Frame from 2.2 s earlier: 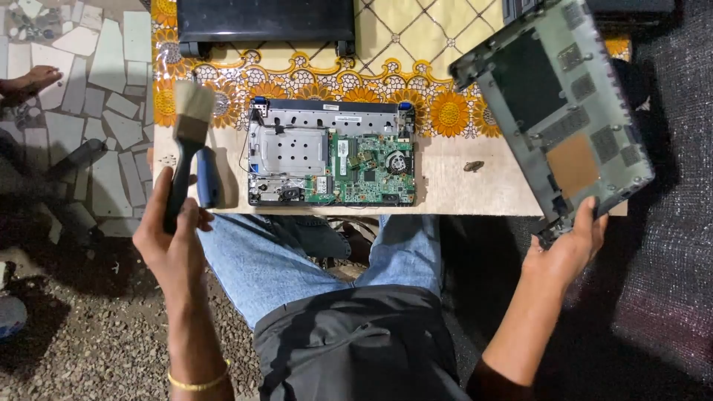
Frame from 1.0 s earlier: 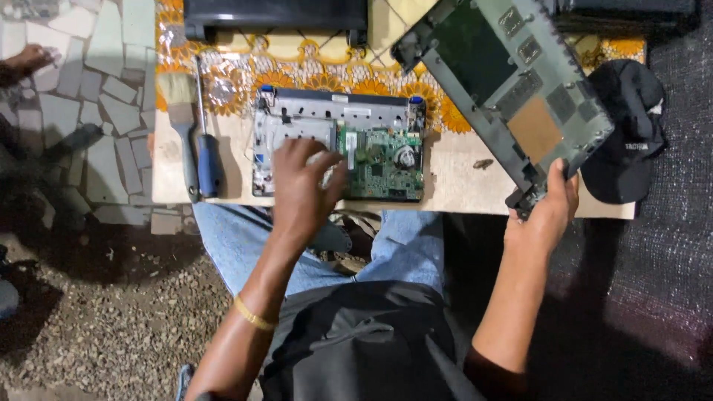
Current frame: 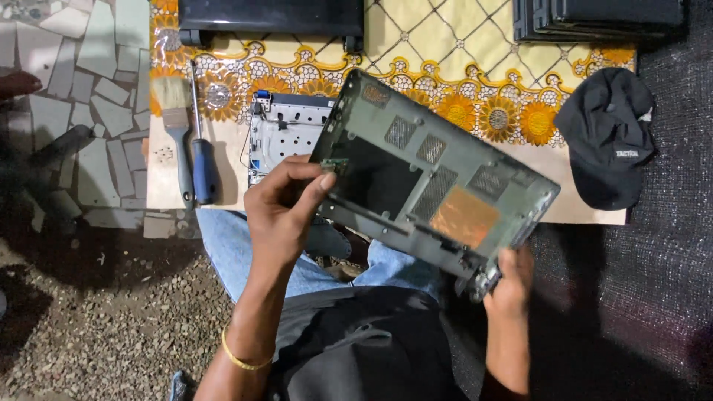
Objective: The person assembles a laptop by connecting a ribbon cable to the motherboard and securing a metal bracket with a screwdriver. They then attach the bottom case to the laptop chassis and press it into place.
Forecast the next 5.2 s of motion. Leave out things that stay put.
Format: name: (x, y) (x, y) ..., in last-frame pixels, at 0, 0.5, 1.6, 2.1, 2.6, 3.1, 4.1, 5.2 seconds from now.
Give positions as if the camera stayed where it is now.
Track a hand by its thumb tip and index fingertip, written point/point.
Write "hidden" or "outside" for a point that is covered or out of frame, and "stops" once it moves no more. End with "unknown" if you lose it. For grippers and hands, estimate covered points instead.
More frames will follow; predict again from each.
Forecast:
laptop bottom case with copper patch: (429, 182) (422, 248) (389, 293) (385, 292) (387, 294) (387, 294) (378, 295) (372, 295)
small green circuit board: (334, 165) (367, 236) (340, 229) (332, 232) (332, 235) (338, 230) (368, 253) (362, 264)
left hand: (329, 181)/(325, 178) (358, 245)/(358, 240) (334, 245)/(330, 227) (334, 245)/(324, 229) (341, 241)/(331, 232) (342, 242)/(333, 242) (363, 268)/(363, 265) (354, 286)/(362, 283)
right hand: (497, 245)/(503, 225) (442, 227)/(431, 195) (392, 250)/(367, 216) (390, 252)/(362, 220) (390, 252)/(364, 220) (394, 251)/(369, 221) (377, 267)/(383, 273) (380, 240)/(381, 265)

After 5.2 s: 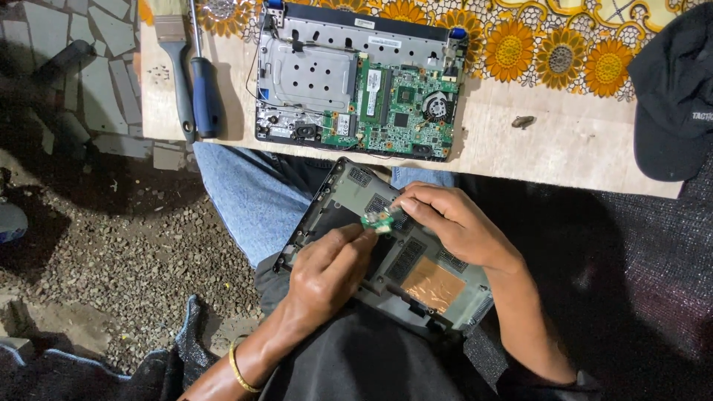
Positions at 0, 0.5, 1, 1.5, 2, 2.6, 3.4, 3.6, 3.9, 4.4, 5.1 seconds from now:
small green circuit board: (380, 219) (337, 195) (355, 203) (387, 226) (378, 214) (336, 186) (344, 180) (343, 183) (352, 185) (337, 181) (340, 185)
left hand: (370, 243)/(378, 240) (334, 211)/(338, 214) (344, 218)/(338, 217) (369, 231)/(385, 196) (363, 226)/(352, 215) (326, 206)/(314, 209) (335, 195)/(329, 189) (334, 198)/(327, 201) (336, 194)/(339, 195) (328, 196)/(325, 201) (343, 198)/(324, 197)
right hand: (403, 194)/(400, 222) (404, 202)/(386, 214) (395, 212)/(384, 215) (393, 234)/(402, 239) (401, 208)/(402, 233) (398, 220)/(383, 218) (398, 220)/(382, 217) (402, 216)/(384, 213) (401, 216)/(384, 216) (401, 217)/(385, 218) (399, 222)/(384, 220)

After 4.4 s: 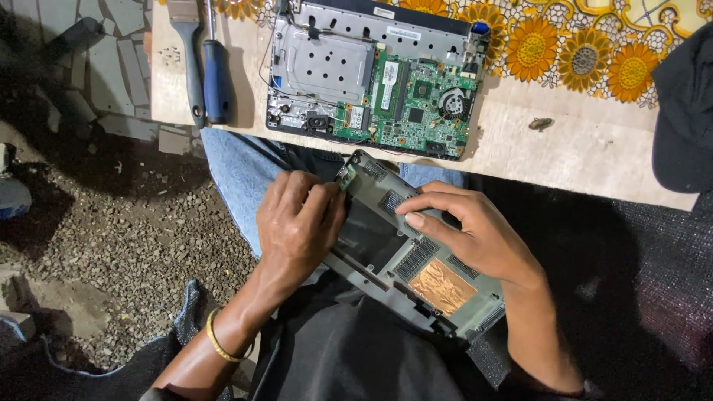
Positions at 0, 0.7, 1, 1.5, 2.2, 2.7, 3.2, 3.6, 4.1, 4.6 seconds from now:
laptop bottom case with copper patch: (403, 250) (402, 251) (400, 252) (400, 250) (405, 246) (418, 222) (446, 229) (455, 236) (546, 183) (568, 277)
small green circuit board: (348, 175) (350, 178) (346, 180) (348, 177) (355, 180) (377, 151) (425, 155) (432, 157) (668, 110) (672, 272)
left hand: (338, 189)/(335, 194) (353, 193)/(334, 190) (349, 192)/(334, 197) (350, 190)/(345, 197) (362, 193)/(345, 184) (335, 182)/(339, 184) (373, 180)/(381, 183) (388, 177)/(392, 181) (354, 145)/(357, 142) (439, 172)/(435, 170)
right hand: (412, 215)/(395, 215) (410, 220)/(394, 217) (406, 219)/(389, 216) (406, 220)/(391, 214) (414, 211)/(395, 205) (439, 190)/(420, 188) (453, 158)/(457, 115) (436, 159)/(438, 153) (659, 118)/(666, 106) (665, 274)/(664, 271)

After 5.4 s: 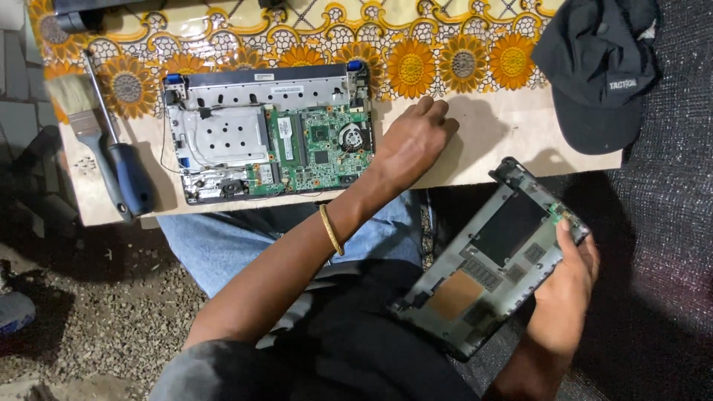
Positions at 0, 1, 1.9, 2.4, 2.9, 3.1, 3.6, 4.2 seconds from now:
laptop bottom case with copper patch: (492, 258) (470, 260) (463, 243) (465, 245) (466, 244) (465, 241) stops
small green circuit board: (566, 219) (540, 216) (530, 192) (533, 194) (533, 192) (531, 189) stops
left hand: (431, 132)/(443, 129) (426, 103)/(425, 105) (418, 102)/(427, 65) (422, 124)/(433, 123) (426, 118)/(431, 120) (424, 119)/(428, 121) (426, 124)/(426, 126) (416, 127)/(419, 121)
right hand: (564, 225)/(587, 234) (540, 218)/(556, 221) (530, 200)/(550, 200) (531, 198)/(555, 205) (526, 199)/(548, 204) (526, 196)/(547, 198) (525, 191)/(548, 195) (522, 186)/(544, 189)

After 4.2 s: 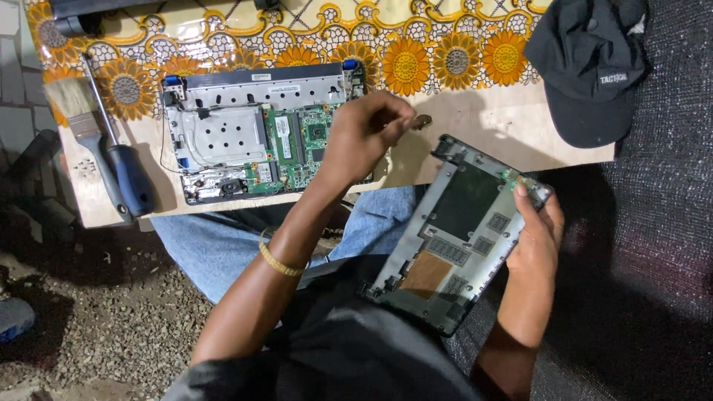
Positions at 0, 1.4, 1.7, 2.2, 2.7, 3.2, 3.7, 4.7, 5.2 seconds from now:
laptop bottom case with copper patch: (457, 235) (351, 234) (359, 235) (364, 232) (356, 209) (347, 161) (332, 160) (371, 152) (354, 145)
small green circuit board: (520, 183) (356, 145) (364, 146) (370, 142) (344, 122) (291, 101) (259, 134) (289, 144) (280, 137)
left hand: (410, 124)/(413, 119) (295, 147)/(306, 139) (327, 143)/(347, 140) (253, 154)/(270, 136) (264, 118)/(270, 120) (258, 143)/(265, 157) (248, 184)/(257, 200) (286, 195)/(297, 208) (283, 191)/(292, 201)
right hand: (516, 180)/(538, 183) (350, 152)/(357, 156) (368, 149)/(373, 160) (384, 130)/(383, 127) (353, 108)/(350, 102) (288, 83)/(295, 79) (296, 78)/(301, 80) (286, 146)/(296, 142) (271, 145)/(290, 134)

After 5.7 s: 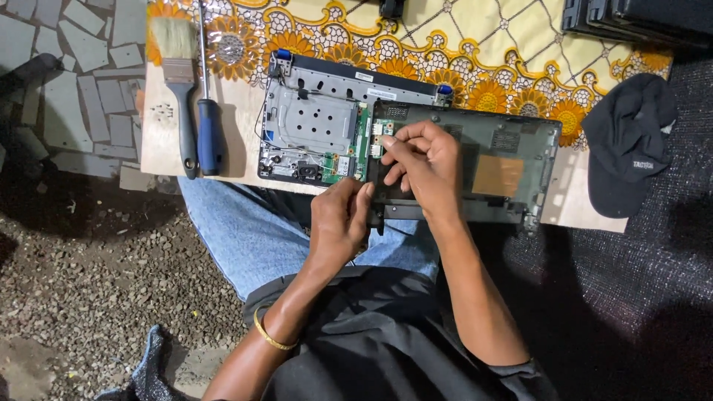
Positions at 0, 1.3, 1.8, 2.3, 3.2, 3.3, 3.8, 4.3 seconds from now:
laptop bottom case with copper patch: (461, 167) (455, 168) (446, 179) (426, 191) (421, 163) (420, 164) (414, 167) (414, 167)
small green circuit board: (381, 138) (378, 141) (370, 143) (377, 153) (347, 129) (347, 128) (337, 124) hidden
left hand: (367, 188)/(369, 200) (367, 189)/(365, 206) (352, 190)/(349, 208) (355, 205)/(346, 221) (302, 209)/(316, 232) (296, 201)/(317, 223) (262, 162)/(314, 133) (301, 155)/(332, 105)
right hand: (383, 136)/(391, 142) (383, 144)/(385, 146) (373, 142)/(408, 106) (371, 156)/(391, 145) (348, 132)/(362, 101) (348, 131)/(364, 98) (375, 112)/(385, 117) (343, 165)/(344, 154)

